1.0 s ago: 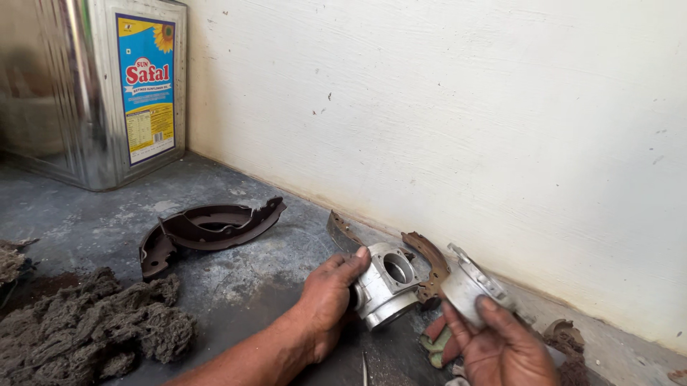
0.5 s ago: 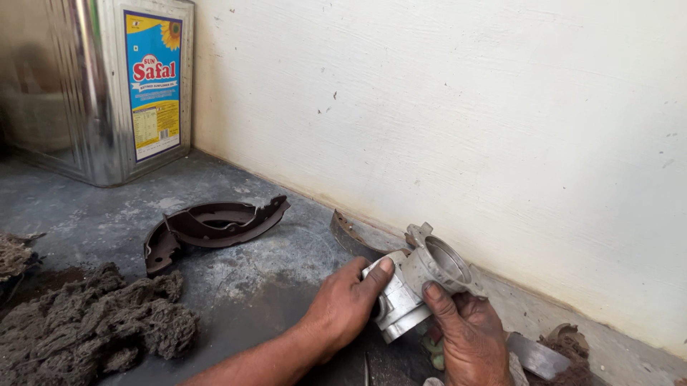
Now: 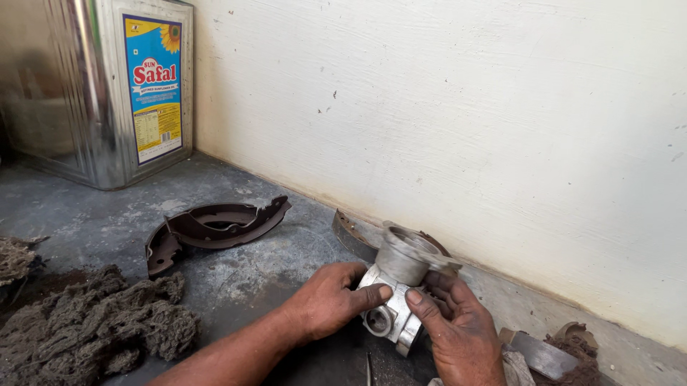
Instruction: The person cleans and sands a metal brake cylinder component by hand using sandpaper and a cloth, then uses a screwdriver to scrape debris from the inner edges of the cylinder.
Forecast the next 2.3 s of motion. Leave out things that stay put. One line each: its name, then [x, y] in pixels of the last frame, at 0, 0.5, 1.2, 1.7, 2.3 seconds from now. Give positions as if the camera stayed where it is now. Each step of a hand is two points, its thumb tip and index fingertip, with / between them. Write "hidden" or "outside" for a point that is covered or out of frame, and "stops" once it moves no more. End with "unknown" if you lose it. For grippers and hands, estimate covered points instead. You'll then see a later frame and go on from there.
silver flanged cylindrical housing: [410, 255] [367, 253] [368, 251] [364, 252] [381, 236]
left hand: [390, 291]/[372, 294] [363, 248]/[337, 250] [364, 243]/[327, 234] [377, 250]/[350, 233] [371, 229]/[366, 223]
right hand: [414, 285]/[430, 280] [402, 298]/[419, 277] [389, 305]/[401, 283] [386, 311]/[399, 279] [395, 293]/[424, 283]

